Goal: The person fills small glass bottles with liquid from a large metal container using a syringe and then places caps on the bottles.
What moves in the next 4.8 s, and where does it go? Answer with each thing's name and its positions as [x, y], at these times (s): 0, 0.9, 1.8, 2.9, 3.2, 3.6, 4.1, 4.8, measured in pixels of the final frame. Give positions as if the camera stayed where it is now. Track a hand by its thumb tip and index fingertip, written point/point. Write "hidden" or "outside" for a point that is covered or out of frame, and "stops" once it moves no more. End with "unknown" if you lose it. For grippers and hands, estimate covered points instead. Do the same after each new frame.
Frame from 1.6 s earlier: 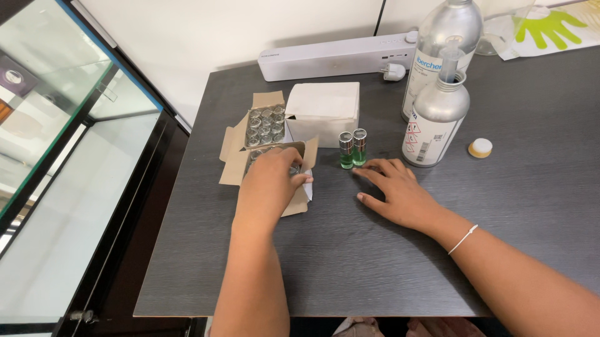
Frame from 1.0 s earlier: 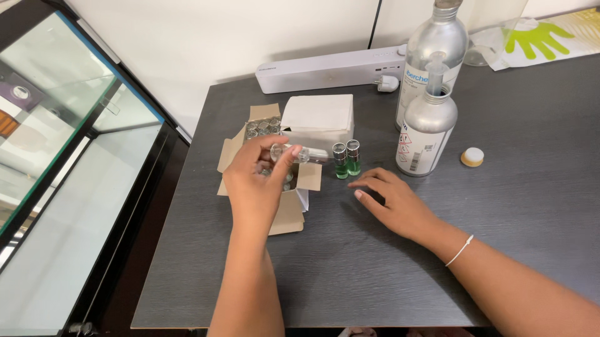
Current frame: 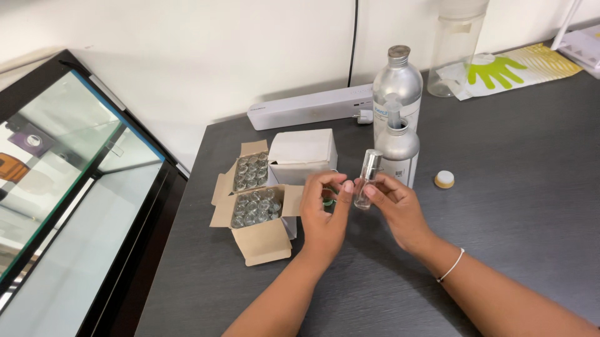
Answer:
small clear glass bottle: [364, 194] [359, 203] [352, 209] [351, 210] [347, 218] [351, 216] [357, 211] [357, 209]
silver bottle cap: [371, 164] [362, 169] [349, 174] [345, 174] [335, 163] [325, 174] [332, 190] hidden
silver spray pump with dip tube: hidden hidden hidden hidden [343, 187] [349, 185] [352, 180] [353, 178]
left hand: [352, 183]/[346, 179] [358, 167]/[373, 172] [353, 166]/[358, 170] [349, 169]/[352, 153] [324, 159]/[341, 145] [328, 169]/[333, 162] [320, 158]/[349, 171] [321, 160]/[333, 181]
right hand: [363, 187]/[357, 180] [358, 193]/[353, 190] [348, 199]/[341, 192] [350, 202]/[338, 198] [349, 208]/[334, 207] [354, 207]/[337, 201] [362, 199]/[342, 199] [362, 199]/[344, 198]

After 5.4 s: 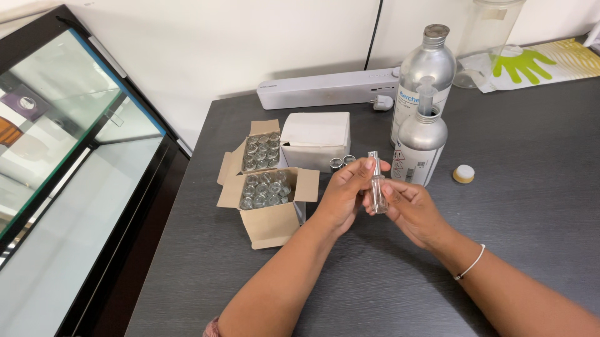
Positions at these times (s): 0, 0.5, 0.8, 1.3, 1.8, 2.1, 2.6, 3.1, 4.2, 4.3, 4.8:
small clear glass bottle: [379, 198] [375, 198] [376, 198] [377, 198] [373, 199] [378, 192] [383, 192] [382, 187] [393, 176] [396, 175] [399, 171]
silver bottle cap: hidden [359, 179] [356, 177] [352, 174] [347, 171] [346, 172] [343, 174] [332, 175] hidden hidden hidden
silver spray pump with dip tube: [374, 164] [371, 167] [371, 164] [371, 165] [362, 163] [360, 166] [357, 172] [345, 166] [362, 180] [366, 181] [384, 184]
left hand: [372, 161]/[389, 167] [365, 159]/[386, 161] [368, 164]/[380, 163] [370, 165]/[379, 159] [377, 163]/[368, 164] [377, 164]/[363, 165] [369, 163]/[350, 169] [355, 150]/[354, 161] [381, 169]/[368, 170] [382, 171]/[372, 170] [394, 189]/[393, 183]
right hand: [383, 186]/[366, 178] [379, 189]/[366, 178] [379, 187]/[366, 178] [380, 187]/[364, 179] [372, 192]/[364, 182] [368, 197]/[372, 182] [366, 197]/[379, 180] [370, 191]/[382, 180] [389, 178]/[397, 165] [392, 176]/[399, 162] [398, 173]/[402, 157]

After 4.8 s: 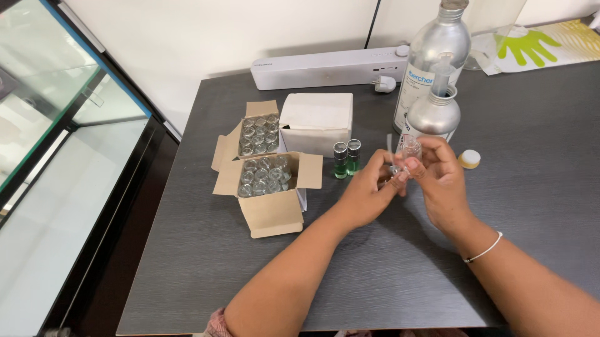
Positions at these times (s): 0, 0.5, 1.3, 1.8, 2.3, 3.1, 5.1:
small clear glass bottle: [410, 155] [406, 155] [407, 154] [397, 155] [396, 155] [403, 152] [410, 166]
silver spray pump with dip tube: [394, 169] [386, 176] [381, 173] [376, 176] [373, 176] [378, 176] [386, 177]
plastic syringe with long tube: [442, 78] [442, 78] [442, 78] [442, 78] [444, 73] [457, 65] hidden
left hand: [404, 175]/[403, 168] [396, 176]/[402, 168] [404, 171]/[406, 162] [393, 169]/[399, 164] [393, 170]/[398, 167] [398, 170]/[400, 170] [407, 174]/[414, 162]
right hand: [409, 158]/[414, 141] [413, 155]/[407, 142] [427, 158]/[427, 130] [462, 64]/[461, 26] [450, 58]/[433, 71] [466, 44]/[450, 54] unknown

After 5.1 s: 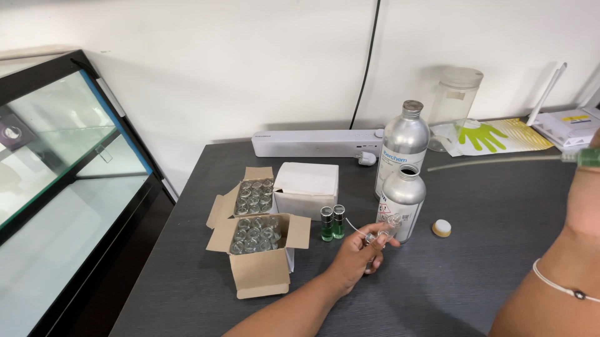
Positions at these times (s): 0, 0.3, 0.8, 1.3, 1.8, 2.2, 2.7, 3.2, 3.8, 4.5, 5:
plastic syringe with long tube: hidden [553, 170] [523, 161] [516, 159] [509, 160] [526, 160] [534, 134] [538, 134] [491, 128] [415, 152] [414, 150]

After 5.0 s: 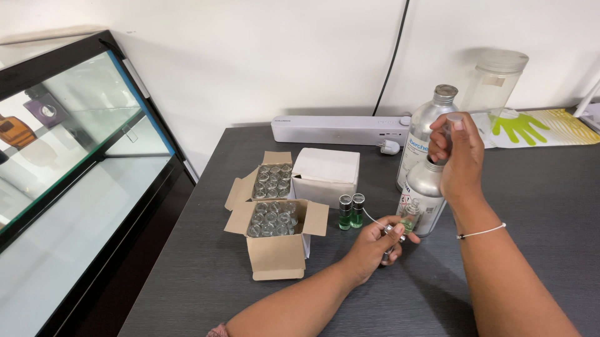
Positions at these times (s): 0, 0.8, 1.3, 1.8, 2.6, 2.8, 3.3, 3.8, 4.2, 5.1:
plastic syringe with long tube: [447, 138] [454, 136] [521, 120] [586, 145] [560, 144] [555, 142] [546, 140] [535, 145] [559, 156] [442, 140]
right hand: [455, 120]/[437, 131] [470, 117]/[445, 119] [566, 113]/[532, 91] outside outside/[577, 126] outside/[565, 124] outside/[572, 98] [584, 122]/[572, 96] outside [445, 133]/[423, 131]

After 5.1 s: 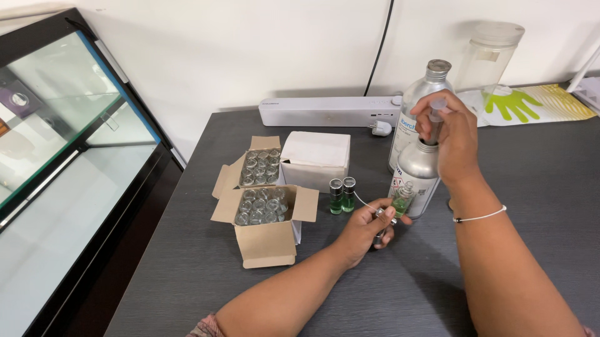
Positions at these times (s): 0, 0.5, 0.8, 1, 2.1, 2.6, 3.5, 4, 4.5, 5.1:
plastic syringe with long tube: [436, 120] [441, 116] [445, 114] [446, 114] [505, 106] [563, 144] [548, 135] [549, 134] [564, 125] [451, 114]
right hand: [439, 112]/[416, 110] [449, 101]/[423, 96] [459, 96]/[439, 86] [459, 96]/[446, 89] [564, 90]/[499, 80] outside [595, 116]/[593, 147] [595, 114]/[592, 144] outside [452, 115]/[453, 96]

